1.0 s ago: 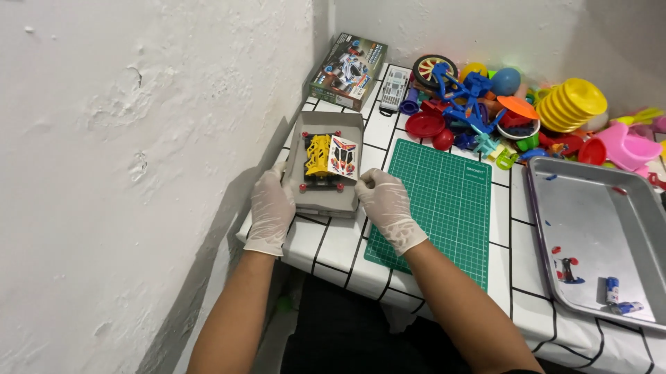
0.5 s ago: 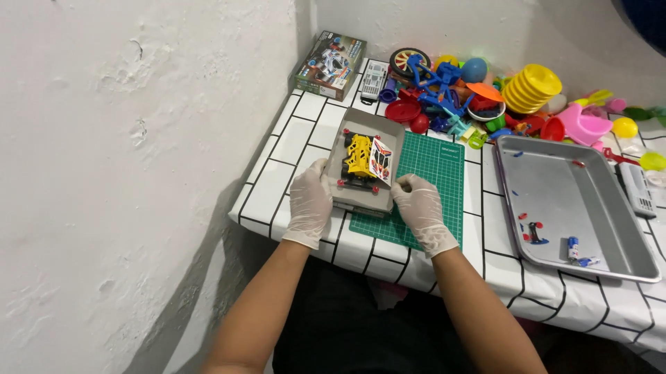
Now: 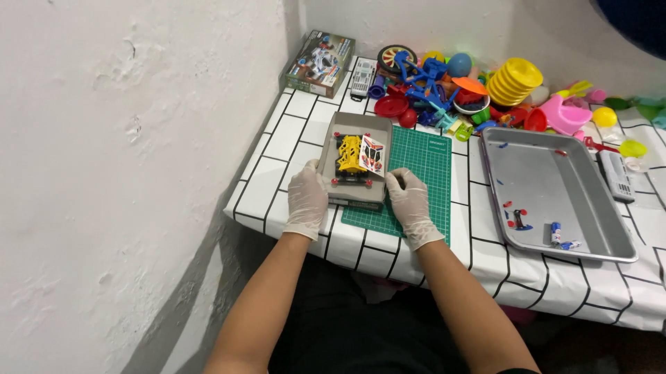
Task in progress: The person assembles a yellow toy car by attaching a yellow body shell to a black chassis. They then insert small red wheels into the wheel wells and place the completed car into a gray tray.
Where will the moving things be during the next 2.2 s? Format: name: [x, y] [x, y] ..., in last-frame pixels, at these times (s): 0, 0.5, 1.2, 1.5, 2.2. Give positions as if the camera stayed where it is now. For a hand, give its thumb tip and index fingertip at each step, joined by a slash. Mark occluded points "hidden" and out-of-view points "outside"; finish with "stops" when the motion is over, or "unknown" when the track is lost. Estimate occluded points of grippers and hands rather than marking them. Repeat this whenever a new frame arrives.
left hand: [317, 177]/[319, 164] [329, 163]/[324, 157] [332, 148]/[327, 151] [328, 149]/[327, 150] [319, 147]/[325, 148]

